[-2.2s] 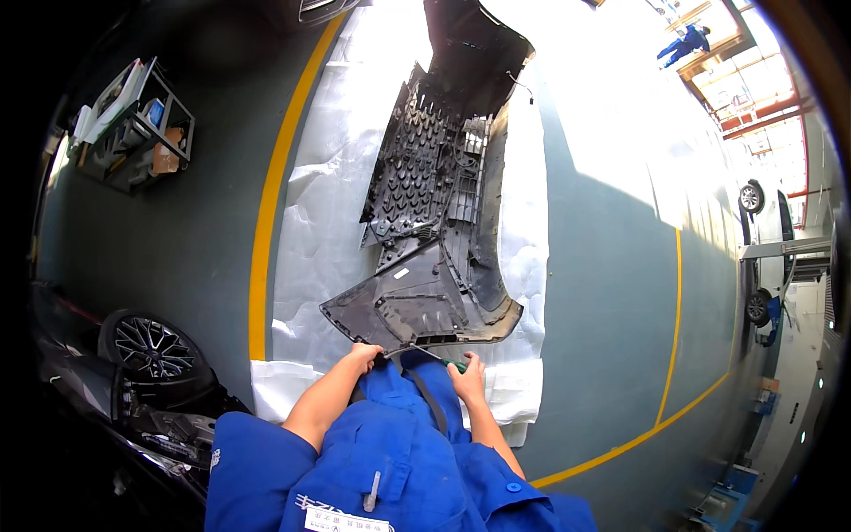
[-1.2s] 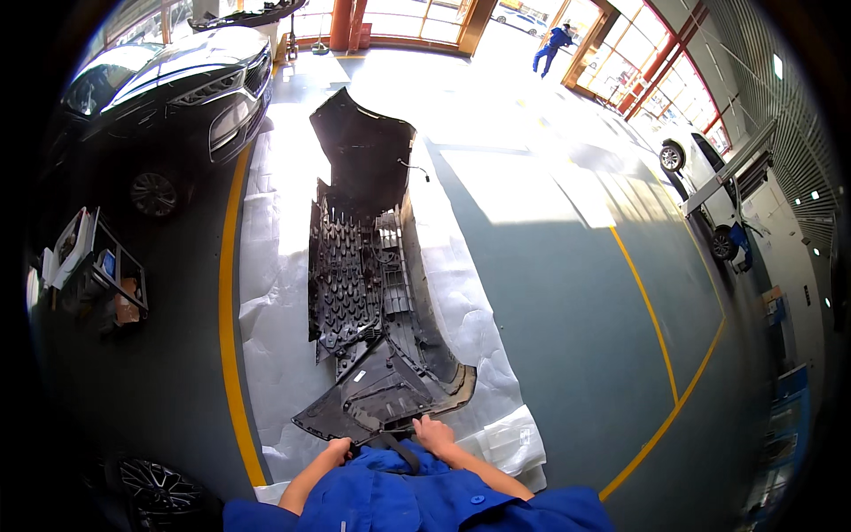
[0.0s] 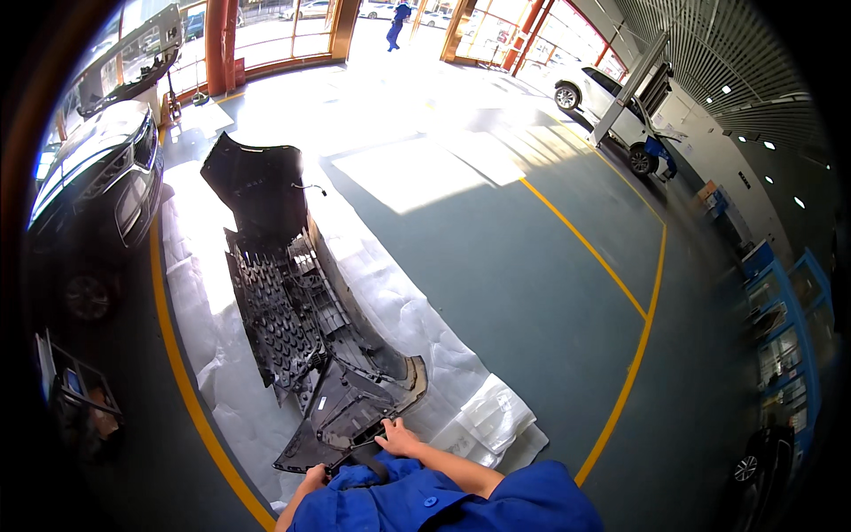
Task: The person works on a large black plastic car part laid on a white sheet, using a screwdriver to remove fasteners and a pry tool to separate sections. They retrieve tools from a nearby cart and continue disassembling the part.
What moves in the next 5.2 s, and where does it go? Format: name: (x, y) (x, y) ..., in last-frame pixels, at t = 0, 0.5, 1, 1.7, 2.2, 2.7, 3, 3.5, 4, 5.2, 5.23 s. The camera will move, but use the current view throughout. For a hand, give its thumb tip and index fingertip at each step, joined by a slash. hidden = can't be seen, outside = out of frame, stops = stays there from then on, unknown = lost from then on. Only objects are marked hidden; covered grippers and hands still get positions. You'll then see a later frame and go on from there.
left hand: (327, 464)/(329, 469) (324, 463)/(327, 468) (330, 465)/(333, 469) (329, 464)/(332, 468) (329, 463)/(331, 467) (333, 458)/(336, 464) (331, 463)/(334, 468) (330, 457)/(334, 463) (322, 465)/(326, 471) (304, 441)/(309, 436) (306, 442)/(311, 436)

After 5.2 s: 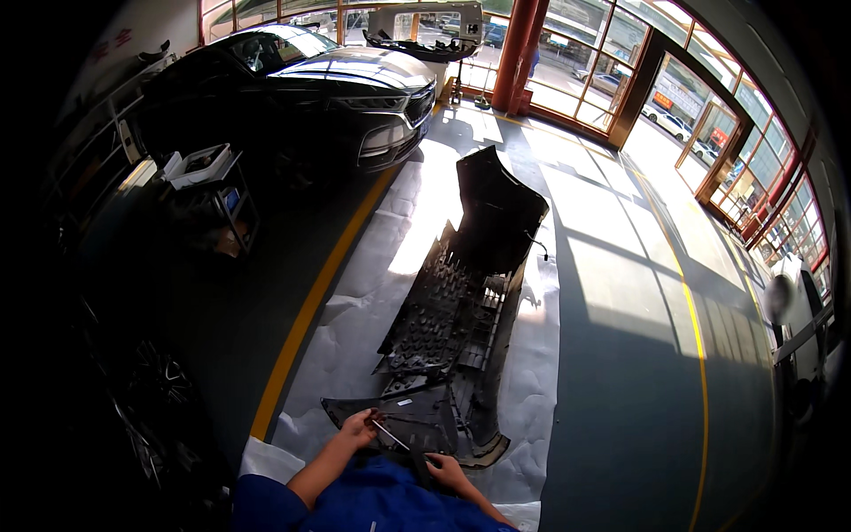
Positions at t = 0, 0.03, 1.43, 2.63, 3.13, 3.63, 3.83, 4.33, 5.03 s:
green-handled screwdriver: (408, 448) (409, 450) (421, 433) (449, 456) (449, 457) (456, 462) (465, 468) (471, 464) (474, 450)
left hand: (368, 409)/(376, 409) (369, 410)/(377, 411) (398, 398)/(405, 399) (421, 425)/(427, 426) (422, 427)/(428, 428) (436, 437)/(438, 440) (447, 447)/(447, 452) (456, 456)/(451, 459) (456, 457)/(451, 460)
right hand: (424, 462)/(425, 454) (424, 463)/(425, 455) (437, 449)/(439, 445) (456, 458)/(458, 458) (457, 458)/(457, 461) (465, 466)/(467, 466) (473, 464)/(476, 462) (480, 456)/(482, 456) (481, 435)/(484, 437)

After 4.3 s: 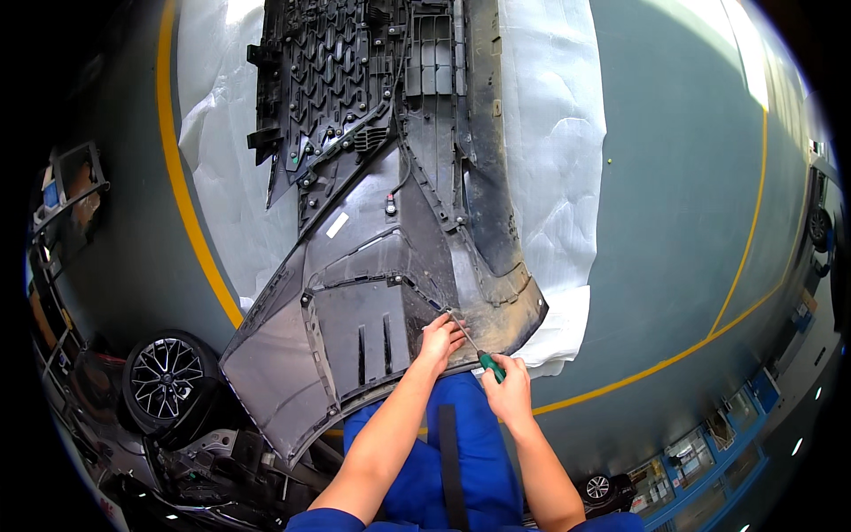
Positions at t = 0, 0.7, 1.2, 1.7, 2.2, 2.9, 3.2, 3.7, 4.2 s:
green-handled screwdriver: (480, 354) (480, 318) (475, 346) (471, 357) (478, 362) stops
left hand: (454, 323)/(448, 313) (454, 322)/(449, 312) (459, 327)/(452, 314) (468, 333)/(472, 337) (481, 357)/(479, 364) (483, 344)/(476, 357) (484, 350)/(477, 360) (478, 347)/(480, 360) (480, 346)/(472, 357)
right hand: (489, 370)/(495, 356) (484, 322)/(493, 311) (475, 360)/(482, 343) (470, 371)/(477, 363) (497, 370)/(479, 369) (453, 375)/(473, 362) (466, 371)/(479, 366) (477, 369)/(464, 375) (465, 369)/(484, 369)

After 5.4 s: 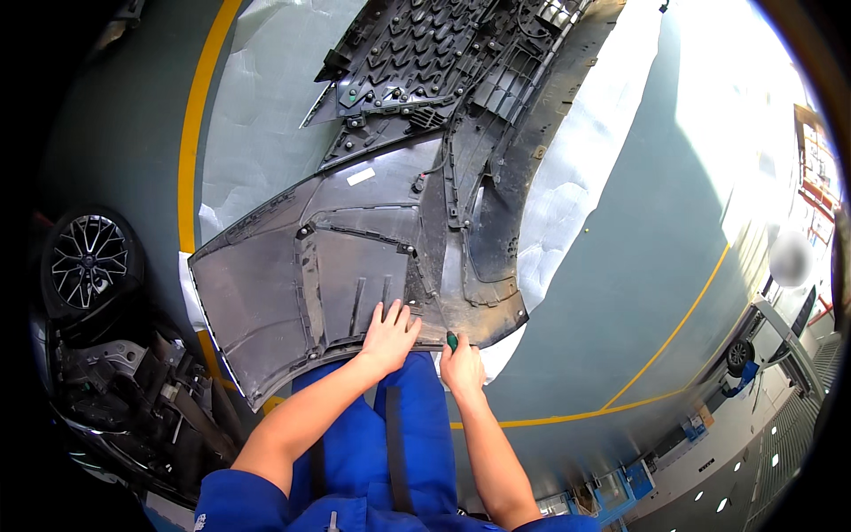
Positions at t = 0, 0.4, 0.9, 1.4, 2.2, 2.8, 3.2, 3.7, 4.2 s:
green-handled screwdriver: (451, 338) (453, 333) (450, 327) (442, 329) (189, 486) (137, 466) hidden hidden hidden
left hand: (407, 343)/(418, 317) (398, 343)/(406, 329) (402, 339)/(405, 324) (388, 361)/(394, 348) (215, 529)/(214, 508) (158, 508)/(158, 490) (77, 437)/(82, 405) unknown
right hand: (447, 344)/(454, 343) (462, 331)/(445, 330) (444, 331)/(456, 324) (442, 322)/(432, 329) (215, 510)/(217, 493) (156, 482)/(158, 472) unknown

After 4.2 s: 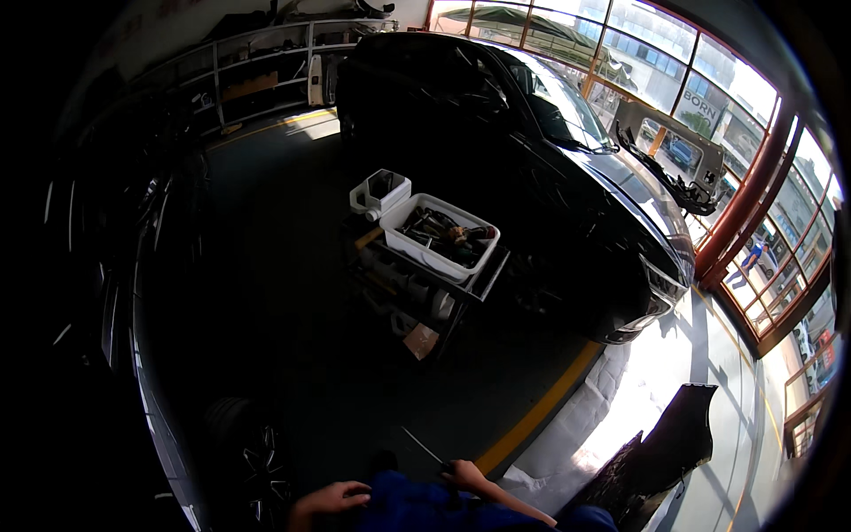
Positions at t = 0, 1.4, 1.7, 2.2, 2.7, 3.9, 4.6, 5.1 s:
green-handled screwdriver: (441, 463) (384, 227) (394, 232) (412, 232) (413, 235) hidden hidden hidden
yellow and black cordless drill: (463, 235) (457, 236) (456, 235) (476, 261) (465, 262) stops
left hand: (369, 497)/(370, 492) (394, 228)/(395, 232) (393, 232)/(392, 235) (411, 232)/(410, 236) (412, 235)/(410, 238) (434, 256)/(435, 255) stops
right hand: (438, 474)/(449, 473) (467, 240)/(460, 228) (464, 237)/(456, 227) (464, 264)/(476, 259) (458, 264)/(469, 259) (451, 260)/(463, 260) (452, 265)/(463, 262) (455, 267)/(465, 262)

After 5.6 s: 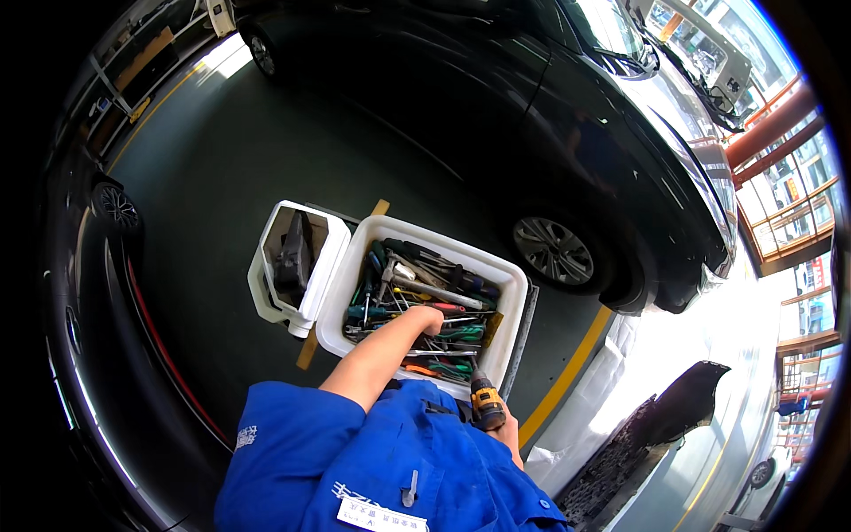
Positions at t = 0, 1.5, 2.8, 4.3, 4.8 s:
green-handled screwdriver: hidden hidden (347, 365) (306, 358) (298, 365)
yellow and black cordless drill: (487, 403) (481, 401) (480, 355) (457, 294) (457, 294)
blue-handled screwdriver: hidden hidden (355, 353) (314, 369) (303, 375)
left hand: (428, 330)/(429, 331) (402, 276)/(406, 270) (366, 365)/(372, 365) (321, 367)/(327, 373) (310, 370)/(315, 378)
right hand: (478, 420)/(490, 396) (479, 420)/(492, 393) (489, 373)/(492, 343) (368, 334)/(376, 320) (373, 307)/(376, 309)

